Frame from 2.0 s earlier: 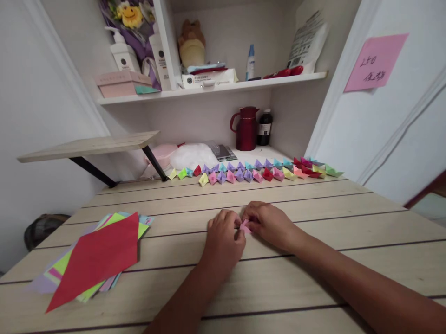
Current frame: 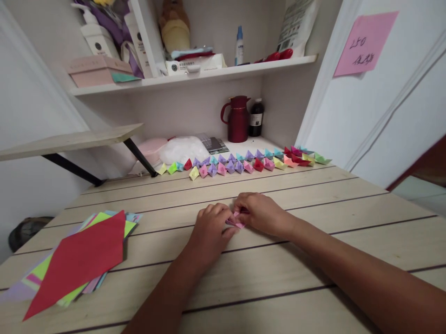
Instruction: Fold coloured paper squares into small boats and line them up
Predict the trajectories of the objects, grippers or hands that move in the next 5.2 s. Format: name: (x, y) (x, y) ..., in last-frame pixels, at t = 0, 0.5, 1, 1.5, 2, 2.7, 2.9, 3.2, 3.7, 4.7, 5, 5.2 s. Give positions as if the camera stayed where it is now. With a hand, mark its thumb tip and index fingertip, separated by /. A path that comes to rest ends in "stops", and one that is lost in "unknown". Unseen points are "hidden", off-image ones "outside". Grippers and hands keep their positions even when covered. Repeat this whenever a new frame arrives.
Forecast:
pink paper boat: (237, 221) (238, 219) (227, 214) (223, 213) (221, 213) (222, 212) (222, 213) (220, 212) (219, 213) (219, 210) (220, 209) (225, 205)
left hand: (235, 230)/(235, 227) (229, 217)/(228, 221) (232, 222)/(222, 198) (228, 213)/(226, 217) (225, 213)/(227, 214) (226, 213)/(227, 213) (225, 215)/(226, 212) (223, 217)/(226, 209) (223, 216)/(228, 208) (223, 208)/(226, 209) (222, 210)/(226, 213) (224, 206)/(224, 209)
right hand: (241, 218)/(238, 219) (234, 207)/(240, 219) (234, 215)/(232, 214) (229, 214)/(229, 211) (231, 213)/(231, 214) (230, 214)/(231, 212) (230, 214)/(230, 213) (232, 211)/(226, 214) (228, 216)/(221, 217) (226, 207)/(232, 210) (228, 206)/(231, 211) (227, 203)/(228, 193)

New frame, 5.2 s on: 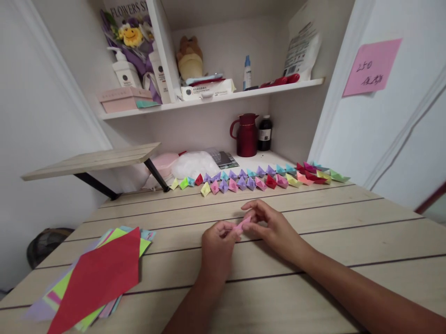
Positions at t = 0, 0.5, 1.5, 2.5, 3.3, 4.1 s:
left hand: (240, 227)/(240, 231) (245, 228)/(241, 228) (238, 220)/(245, 229) (247, 224)/(246, 236) (240, 233)/(244, 240) (237, 223)/(231, 231)
right hand: (243, 225)/(244, 214) (243, 227)/(248, 230) (250, 218)/(247, 239) (242, 221)/(248, 245) (241, 233)/(239, 226) (247, 217)/(250, 223)

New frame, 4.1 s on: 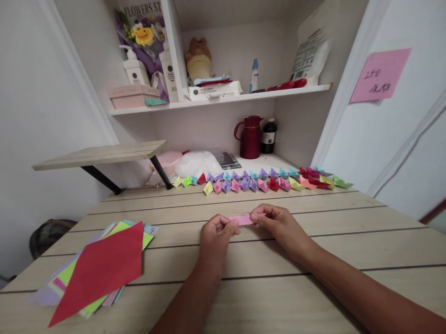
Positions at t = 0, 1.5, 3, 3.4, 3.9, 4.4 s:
pink paper boat: (241, 220) (247, 228) (244, 231) (243, 232) (244, 235) (246, 227)
left hand: (240, 221)/(234, 229) (238, 238)/(242, 239) (234, 237)/(240, 237) (235, 237)/(241, 237) (235, 236)/(243, 239) (233, 235)/(237, 237)
right hand: (251, 216)/(253, 222) (258, 229)/(256, 225) (248, 231)/(246, 231) (249, 229)/(246, 231) (246, 231)/(243, 235) (256, 232)/(251, 219)

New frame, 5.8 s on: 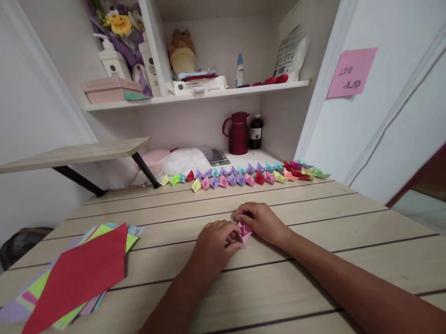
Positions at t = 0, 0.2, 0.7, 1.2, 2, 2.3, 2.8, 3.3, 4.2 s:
pink paper boat: (244, 232) (244, 235) (241, 227) (243, 229) (242, 230) (242, 231) (203, 200) (184, 182) (185, 188)
left hand: (240, 246)/(241, 239) (243, 243)/(242, 242) (242, 244)/(240, 241) (232, 236)/(229, 233) (218, 221)/(224, 222) (211, 216)/(216, 219) unknown
right hand: (238, 217)/(236, 223) (237, 219)/(235, 225) (243, 201)/(235, 202) (244, 205)/(240, 209) (256, 245)/(251, 234) (253, 242)/(253, 247) (210, 204)/(212, 208) (185, 186)/(186, 188) (186, 191)/(187, 192)

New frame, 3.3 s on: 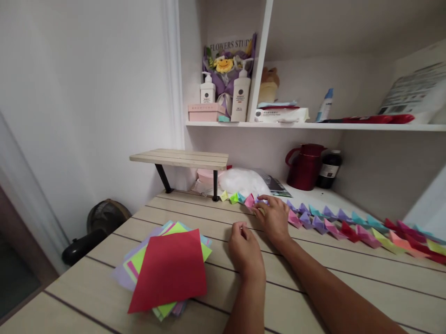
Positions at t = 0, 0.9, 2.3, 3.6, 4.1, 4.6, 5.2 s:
red paper square: (171, 267) (171, 267) (171, 267) (171, 267) (173, 257) (172, 250) (174, 253)
left hand: (241, 228)/(246, 224) (246, 229)/(251, 227) (247, 229)/(252, 227) (237, 278)/(245, 261) (187, 282)/(180, 248) (187, 269)/(182, 249) (183, 279)/(179, 252)
right hand: (253, 207)/(253, 208) (251, 212)/(251, 213) (267, 198)/(264, 199) (317, 318)/outside (317, 315)/(317, 330) (316, 315)/(320, 331) (323, 321)/outside

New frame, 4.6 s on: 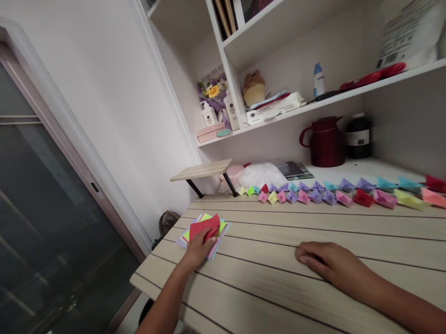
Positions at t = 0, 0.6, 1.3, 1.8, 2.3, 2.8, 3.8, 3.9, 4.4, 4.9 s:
red paper square: (204, 228) (207, 231) (207, 231) (207, 232) (207, 232) (207, 231) (209, 232) (208, 232) (281, 240) (325, 264)
left hand: (215, 238)/(212, 229) (215, 245)/(211, 232) (220, 245)/(214, 231) (217, 244)/(214, 232) (219, 247)/(215, 232) (218, 247)/(215, 231) (210, 233)/(214, 238) (204, 228)/(209, 227) (260, 215)/(261, 209) (309, 236)/(315, 235)

